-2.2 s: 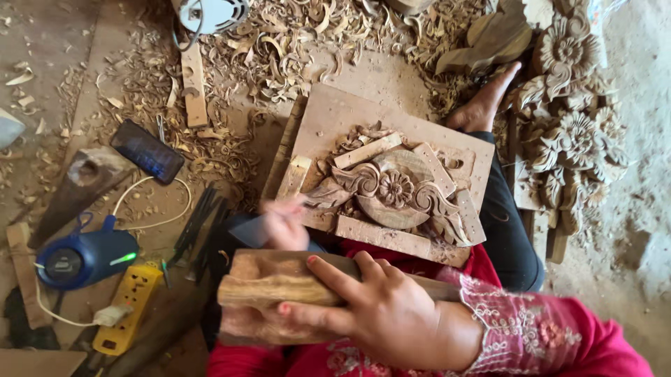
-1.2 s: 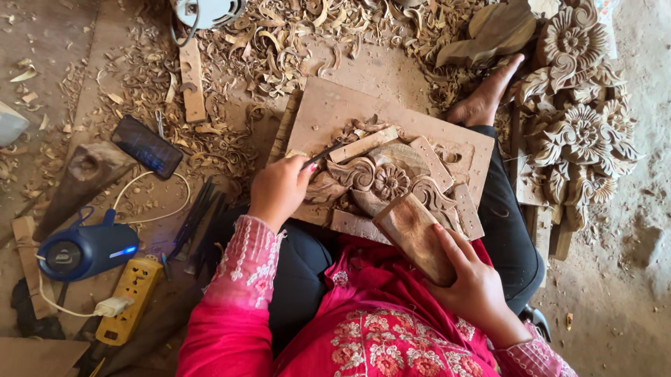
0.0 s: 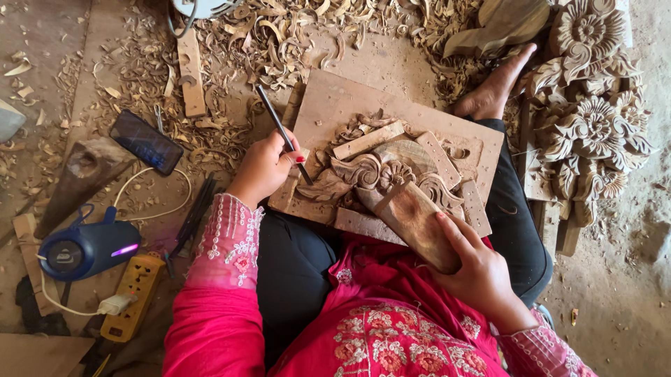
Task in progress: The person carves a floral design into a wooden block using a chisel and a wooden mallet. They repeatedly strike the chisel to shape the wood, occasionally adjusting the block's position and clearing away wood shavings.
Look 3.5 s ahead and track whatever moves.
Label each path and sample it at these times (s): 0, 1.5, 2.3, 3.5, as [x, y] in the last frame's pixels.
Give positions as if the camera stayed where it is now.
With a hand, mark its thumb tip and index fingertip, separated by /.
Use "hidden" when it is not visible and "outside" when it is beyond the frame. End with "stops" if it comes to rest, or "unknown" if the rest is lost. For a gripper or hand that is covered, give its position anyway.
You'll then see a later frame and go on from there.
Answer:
wooden mallet: [425, 228] [410, 183] [404, 178] [454, 202]
thin metal chisel: [283, 134] [218, 177] [275, 222] [238, 193]
left hand: [301, 152]/[294, 147] [231, 168]/[233, 169] [291, 203]/[285, 203] [260, 183]/[257, 178]
right hand: [428, 269]/[440, 214] [415, 215]/[441, 164] [412, 214]/[436, 160] [454, 240]/[487, 184]

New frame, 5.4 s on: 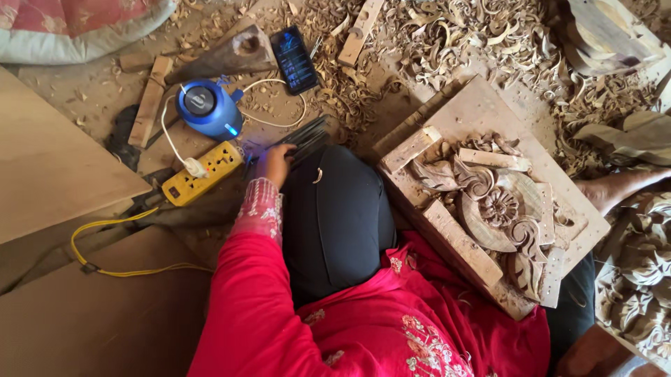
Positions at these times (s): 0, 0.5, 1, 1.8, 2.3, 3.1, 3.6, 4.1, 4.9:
wooden mallet: hidden outside outside [645, 358] outside [668, 245] outside [615, 246] outside
dark metal chisel: hidden hidden [315, 85] [546, 193] [544, 188] [536, 180] [529, 185] stops
left hand: [292, 158]/[293, 147] [293, 164]/[292, 169] [335, 114]/[324, 112] [560, 197]/[546, 197] [569, 192]/[550, 195] [568, 179]/[542, 189] [561, 189]/[542, 194] [554, 193]/[529, 198] [560, 196]/[523, 200]

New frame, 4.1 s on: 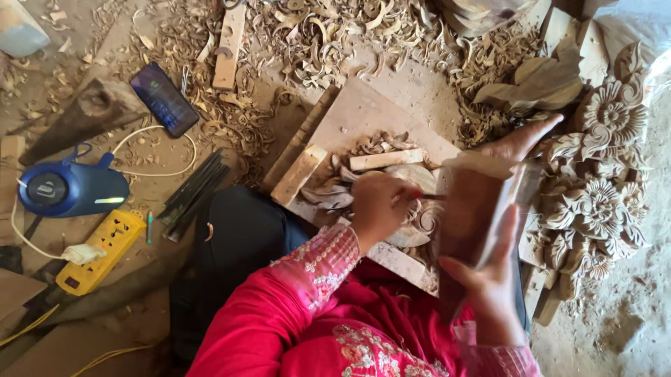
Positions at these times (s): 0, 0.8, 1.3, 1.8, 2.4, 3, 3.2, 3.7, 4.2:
wooden mallet: [482, 225] [548, 240] [484, 235] [554, 234] [550, 208] [520, 207] [428, 219] [457, 262] [464, 268]
dark metal chisel: [398, 194] [398, 191] [374, 205] [374, 184] [376, 182] [371, 186] [359, 180] [319, 142] [373, 157]
left hand: [419, 190]/[401, 199] [423, 193]/[398, 201] [415, 220]/[400, 218] [397, 180]/[393, 187] [393, 176]/[390, 184] [393, 187]/[385, 193] [388, 187]/[380, 194] [336, 164]/[335, 161] [350, 178]/[361, 169]
right hand: [472, 262]/[547, 213] [515, 274]/[533, 226] [466, 258]/[495, 208] [522, 281]/[542, 226] [460, 253]/[517, 182] [463, 258]/[522, 186] [426, 268]/[469, 196] [439, 292]/[495, 249] [439, 302]/[506, 266]

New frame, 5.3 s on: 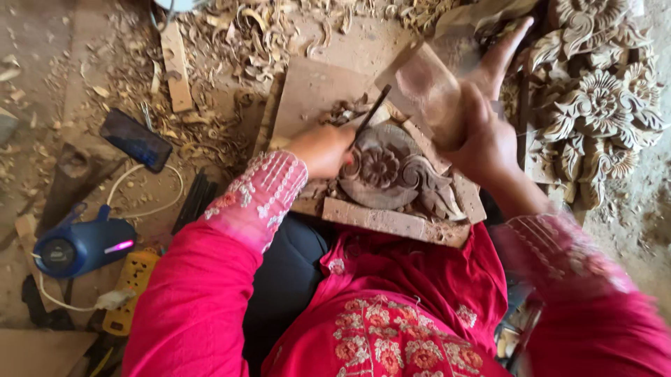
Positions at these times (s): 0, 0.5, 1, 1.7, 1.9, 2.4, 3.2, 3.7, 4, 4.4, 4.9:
wooden mallet: [432, 96] [484, 61] [417, 116] [569, 131] [501, 120] [471, 111] [459, 110] [489, 166] [484, 175] [508, 147] [569, 64]
dark metal chisel: [367, 121] [364, 125] [349, 142] [344, 152] [352, 149] [361, 147] [357, 139] [275, 132] [384, 158] [405, 151] [416, 142]
left hand: [350, 160]/[345, 145] [349, 162]/[343, 146] [335, 166]/[335, 160] [329, 168]/[332, 155] [331, 170]/[335, 156] [337, 170]/[340, 155] [332, 179]/[329, 168] [307, 149]/[302, 145] [401, 169]/[396, 167] [419, 167]/[414, 160] [421, 166]/[418, 161]
right hand: [456, 113]/[507, 63] [451, 114]/[504, 61] [430, 140]/[444, 91] [507, 192]/[611, 135] [469, 160]/[535, 119] [457, 151]/[511, 103] [438, 163]/[474, 110] [480, 205]/[516, 152] [474, 213]/[512, 162] [490, 198]/[550, 142] [515, 99]/[570, 38]

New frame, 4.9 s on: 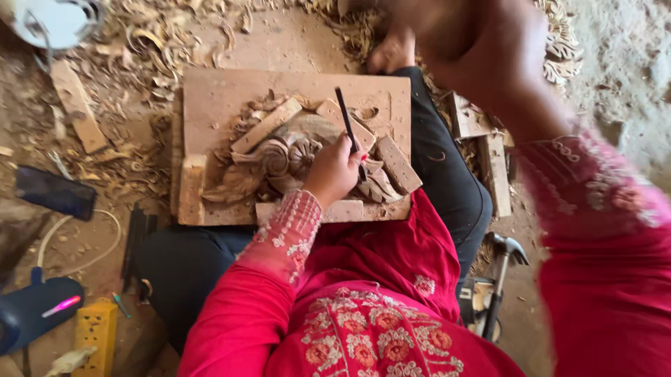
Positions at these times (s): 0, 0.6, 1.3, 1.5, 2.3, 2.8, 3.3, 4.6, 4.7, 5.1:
wooden mallet: [446, 23] [426, 58] [467, 75] [503, 82] [388, 94] [400, 52] [430, 107] [480, 72] [439, 118] [441, 118]
dark metal chisel: [349, 130] [358, 130] [331, 141] [341, 146] [351, 153] [345, 148] [332, 159] [361, 150] [367, 160] [340, 163]
left hand: [360, 152]/[356, 148] [363, 157]/[358, 151] [357, 152]/[346, 151] [362, 155]/[349, 155] [367, 158]/[357, 154] [369, 162]/[358, 163] [349, 168]/[341, 165] [369, 176]/[360, 169] [371, 177]/[363, 167] [360, 168]/[352, 165]
right hand: [410, 70]/outside [425, 80]/[434, 20] [453, 138]/[530, 60] [477, 151]/[581, 68] [408, 114]/[377, 56] [407, 106]/[440, 21] [441, 159]/[481, 87] [456, 123]/[515, 55] [446, 141]/[451, 89] [450, 177]/[492, 102]

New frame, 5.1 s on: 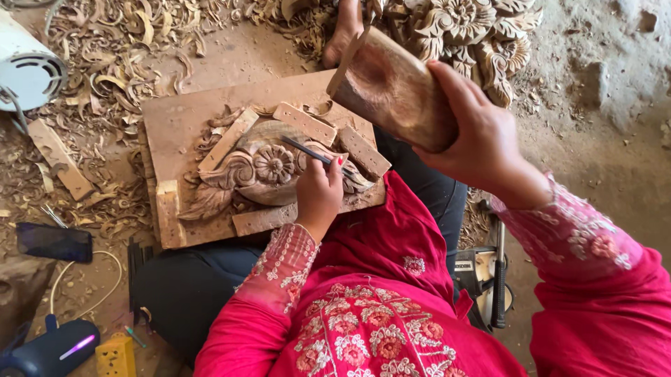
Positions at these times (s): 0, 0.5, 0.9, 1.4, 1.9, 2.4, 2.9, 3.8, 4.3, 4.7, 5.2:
wooden mallet: [396, 92] [439, 73] [365, 65] [359, 118] [484, 125] hidden hidden hidden hidden hidden hidden
dark metal chisel: [318, 157] [328, 159] [329, 165] [329, 171] [179, 208] hidden hidden hidden hidden hidden hidden
short teal pencil: [135, 336] [135, 336] [135, 336] [135, 336] [135, 336] [135, 336] [135, 336] [135, 336] [135, 336] [128, 336] [116, 337]
left hand: [338, 159]/[330, 157] [345, 161]/[337, 163] [347, 166]/[338, 165] [350, 171]/[341, 170] [196, 201]/[208, 196] [146, 301]/[148, 296] [157, 239]/[147, 232] [208, 209]/[179, 199] [72, 354]/[59, 361] [123, 345]/[131, 344] [139, 332]/[137, 339]
right hand: [418, 148]/[437, 67] [411, 135]/[468, 58] [387, 116]/[415, 47] [392, 147]/[359, 99] [469, 170]/[517, 113] [433, 244]/[450, 206] [392, 190]/[396, 165] [366, 188]/[371, 160] [380, 181]/[391, 155] [372, 184]/[383, 161] [328, 224]/[319, 202]

